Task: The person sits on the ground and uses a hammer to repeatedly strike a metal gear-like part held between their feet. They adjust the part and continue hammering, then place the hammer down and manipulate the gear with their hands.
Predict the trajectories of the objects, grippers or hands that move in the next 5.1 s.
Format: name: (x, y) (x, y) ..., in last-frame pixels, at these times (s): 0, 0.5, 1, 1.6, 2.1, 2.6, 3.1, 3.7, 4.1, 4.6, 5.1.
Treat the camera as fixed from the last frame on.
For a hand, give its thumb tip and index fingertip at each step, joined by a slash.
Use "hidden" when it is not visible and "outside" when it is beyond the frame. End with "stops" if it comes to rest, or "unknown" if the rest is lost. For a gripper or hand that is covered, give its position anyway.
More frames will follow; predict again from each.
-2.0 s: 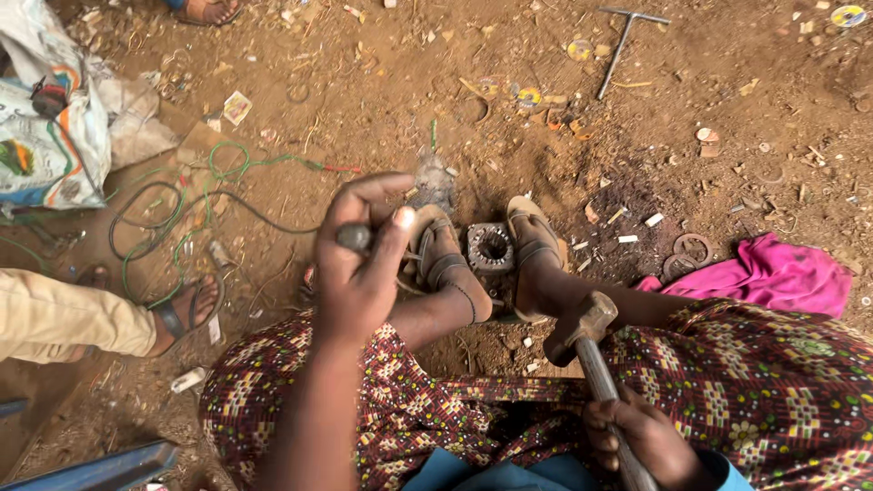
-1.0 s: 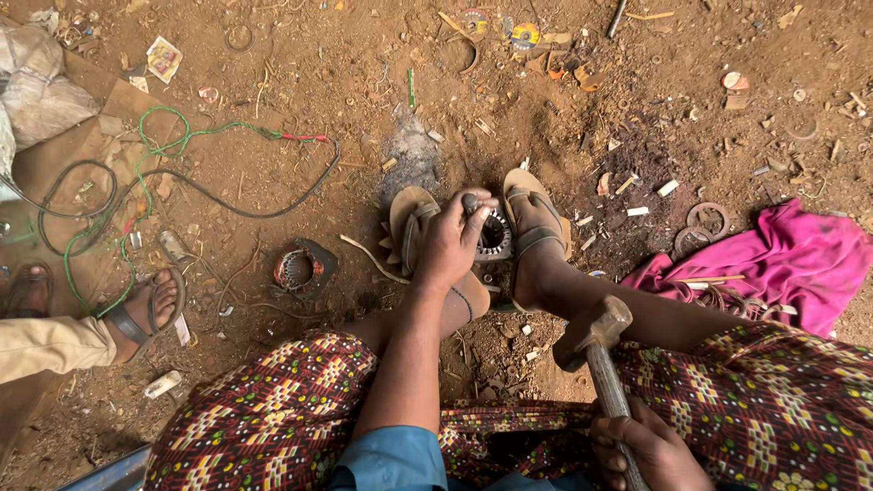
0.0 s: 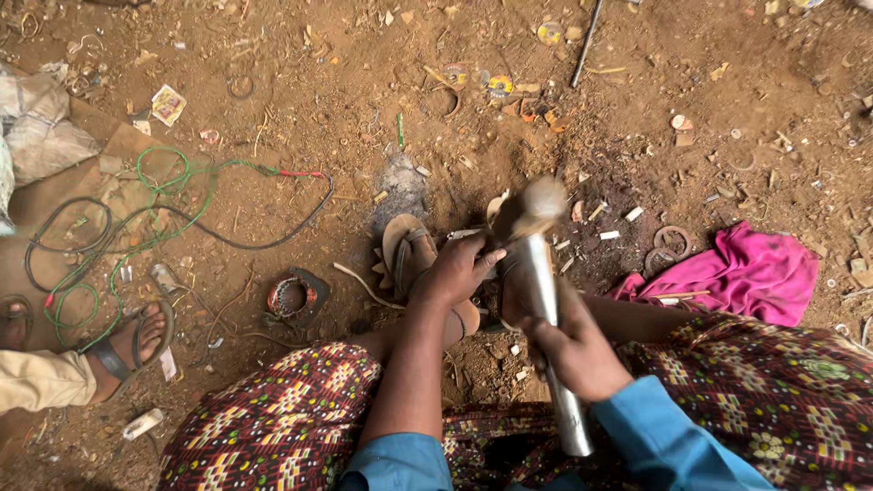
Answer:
metal-handled hammer: (540, 284) (524, 303) (614, 301) (542, 298) (551, 306) (638, 303) (638, 298) (638, 295) (639, 290) (609, 277) (574, 270)
thin metal punch with dark handle: (487, 243) (487, 242) (487, 241) hidden hidden (484, 232) (500, 239) (484, 232) (495, 223) (510, 234) (518, 236)
left hand: (502, 254)/(504, 237) (495, 255)/(494, 247) (502, 247)/(502, 228) (506, 259)/(504, 245) (506, 260)/(506, 238) (503, 237)/(505, 219) (515, 245)/(512, 230) (501, 233)/(500, 215) (514, 227)/(501, 222) (526, 241)/(514, 226) (528, 245)/(515, 232)
right hand: (526, 322)/(533, 276) (515, 342)/(513, 297) (592, 343)/(594, 306) (532, 335)/(531, 297) (542, 355)/(538, 303) (616, 344)/(614, 307) (611, 347)/(613, 304) (608, 347)/(613, 302) (609, 346)/(616, 303) (579, 330)/(589, 282) (555, 320)/(557, 283)

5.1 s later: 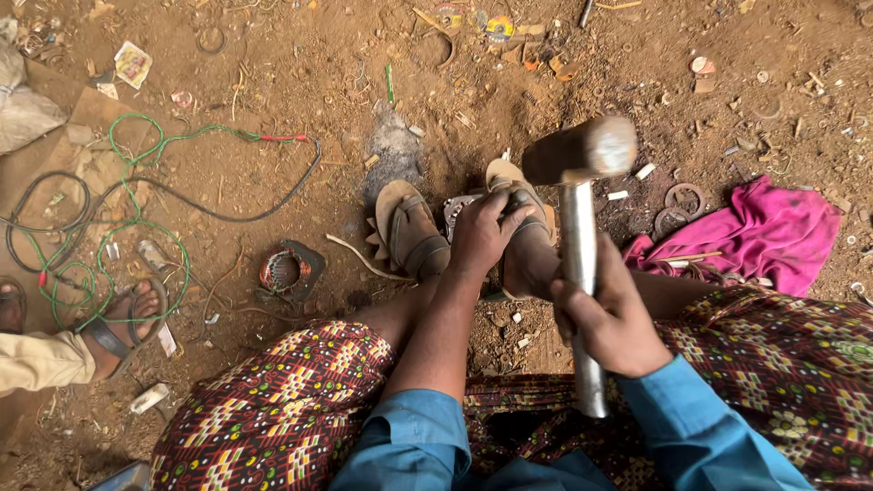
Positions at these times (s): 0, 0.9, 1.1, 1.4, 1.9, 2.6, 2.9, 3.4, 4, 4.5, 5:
metal-handled hammer: (580, 239) (649, 278) (640, 282) (645, 276) (623, 231) (557, 237) (609, 269) (599, 314) (579, 349) (580, 353) (599, 322)
thin metal punch with dark handle: (517, 200) (490, 159) (484, 149) (475, 169) (511, 177) (515, 181) (517, 182) (529, 188) (458, 150) (468, 152) (496, 161)
left hand: (528, 210)/(514, 196) (508, 163)/(500, 150) (500, 150)/(487, 140) (494, 170)/(479, 160) (530, 188)/(516, 169) (528, 195)/(518, 184) (531, 190)/(518, 183) (534, 198)/(536, 175) (469, 148)/(463, 131) (478, 155)/(476, 120) (500, 174)/(507, 143)
right hand: (560, 293)/(562, 253) (631, 314)/(626, 285) (626, 313)/(619, 284) (629, 307)/(623, 281) (593, 283)/(600, 255) (544, 273)/(546, 242) (592, 311)/(588, 278) (594, 345)/(584, 329) (580, 385)/(578, 380) (578, 385)/(578, 382) (591, 358)/(584, 334)

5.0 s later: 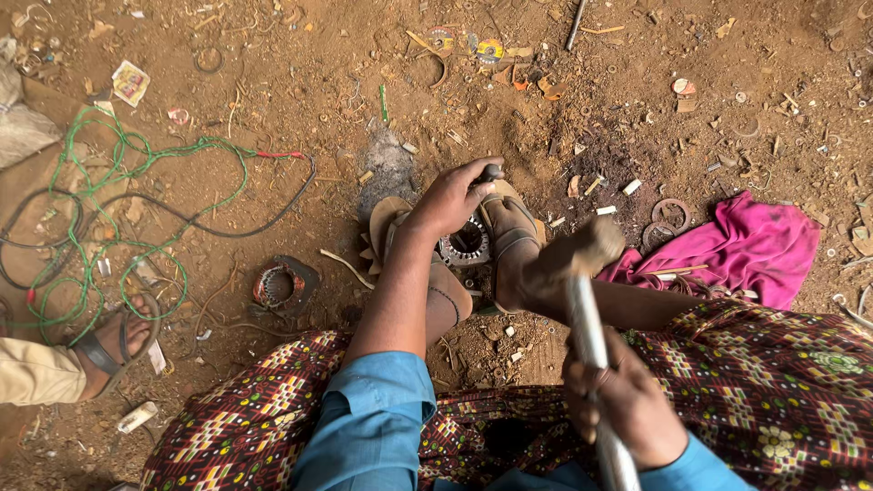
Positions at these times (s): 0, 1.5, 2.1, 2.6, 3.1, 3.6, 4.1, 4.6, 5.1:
metal-handled hammer: (588, 334) (594, 288) (597, 316) (579, 344) (576, 343) (566, 327) (577, 336) (574, 333) (578, 213)
thin metal punch with dark handle: (487, 175) (493, 170) (490, 155) (495, 163) (493, 168) (496, 177) (479, 152) (451, 180) (469, 197)
left hand: (492, 187)/(498, 157) (499, 190)/(497, 169) (493, 172)/(492, 162) (504, 167)/(500, 150) (513, 167)/(499, 184) (524, 170)/(523, 172) (510, 152)/(509, 139) (477, 169)/(488, 157) (490, 190)/(504, 185)
right hand: (580, 370)/(573, 346) (585, 317)/(582, 300) (584, 340)/(581, 328) (569, 365)/(569, 355) (569, 374)/(567, 363) (558, 368)/(555, 345) (569, 370)/(561, 355) (565, 368)/(560, 348) (551, 281)/(561, 248)

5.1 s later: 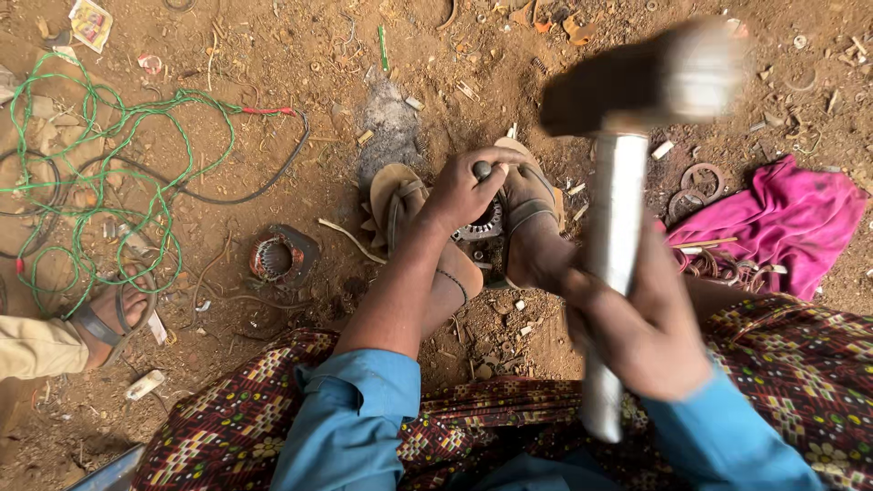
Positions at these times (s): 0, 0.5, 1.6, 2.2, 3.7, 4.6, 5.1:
metal-handled hammer: (618, 205) (564, 191) (643, 311) (671, 294) (633, 283) (674, 268) (567, 184)
thin metal punch with dark handle: (482, 172) (477, 169) (455, 167) (485, 176) (505, 152) (471, 129) (490, 147)
left hand: (506, 165)/(523, 159) (493, 169)/(504, 156) (490, 160)/(501, 138) (515, 168)/(522, 147) (534, 137)/(545, 129) (500, 122)/(506, 105) (512, 148)/(514, 138)
right hand: (580, 285)/(593, 246) (536, 270)/(538, 219) (633, 354)/(619, 324) (649, 348)/(641, 302) (605, 341)/(608, 284) (642, 322)/(646, 284) (541, 248)/(545, 213)

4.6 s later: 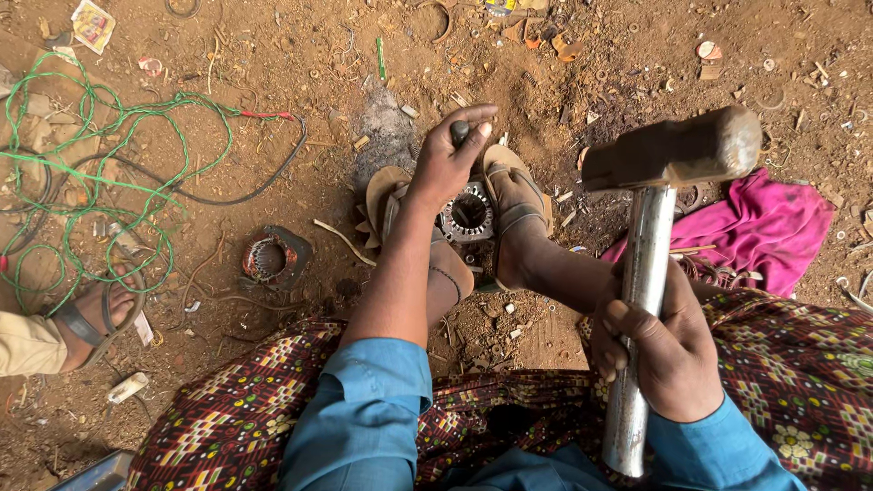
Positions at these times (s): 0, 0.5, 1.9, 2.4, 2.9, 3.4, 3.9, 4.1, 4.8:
metal-handled hammer: (647, 259) (550, 184) (628, 219) (559, 214) (606, 224) (639, 222) (636, 227) (616, 213) (668, 255)
thin metal punch with dark handle: (460, 135) (477, 152) (466, 159) (474, 166) (470, 159) (478, 119) (447, 151) (472, 169) (482, 184)
left hand: (487, 128)/(493, 113) (498, 154)/(500, 144) (488, 160)/(495, 143) (493, 158)/(496, 144) (488, 164)/(501, 158) (498, 112)/(508, 101) (474, 143)/(484, 135) (495, 163)/(500, 154) (498, 167)/(502, 158)
right hand: (618, 308)/(622, 274) (526, 243)/(530, 210) (601, 289)/(603, 250) (544, 266)/(539, 223) (586, 275)/(588, 248) (616, 274)/(609, 239) (609, 277)/(613, 244) (581, 280)/(590, 246) (653, 306)/(642, 272)

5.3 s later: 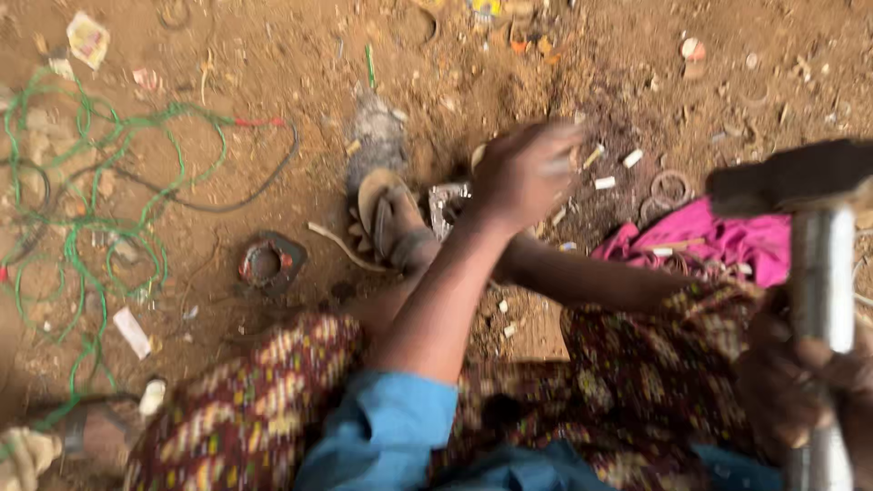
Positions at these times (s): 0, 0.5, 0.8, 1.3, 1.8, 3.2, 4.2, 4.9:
thin metal punch with dark handle: (550, 169) (225, 191) (101, 263) (294, 407) (772, 422) (642, 211) (648, 209) (630, 191)
square slotted motor stator: (454, 209) (454, 209) (454, 209) (454, 209) (454, 209) (469, 205) (505, 225) (505, 224)
left hand: (568, 156)/(569, 126) (175, 42)/(226, 133) (163, 256)/(100, 276) (423, 415)/(380, 337) outside/(871, 419) (486, 217)/(476, 205) (497, 253)/(508, 237) (506, 248)/(511, 232)
right hand: (581, 251)/(574, 222) (634, 321)/(613, 271) (652, 371)/(623, 305) (669, 420)/(638, 332) (720, 479)/(674, 354) (626, 252)/(633, 214) (628, 245)/(639, 208) (617, 232)/(627, 195)

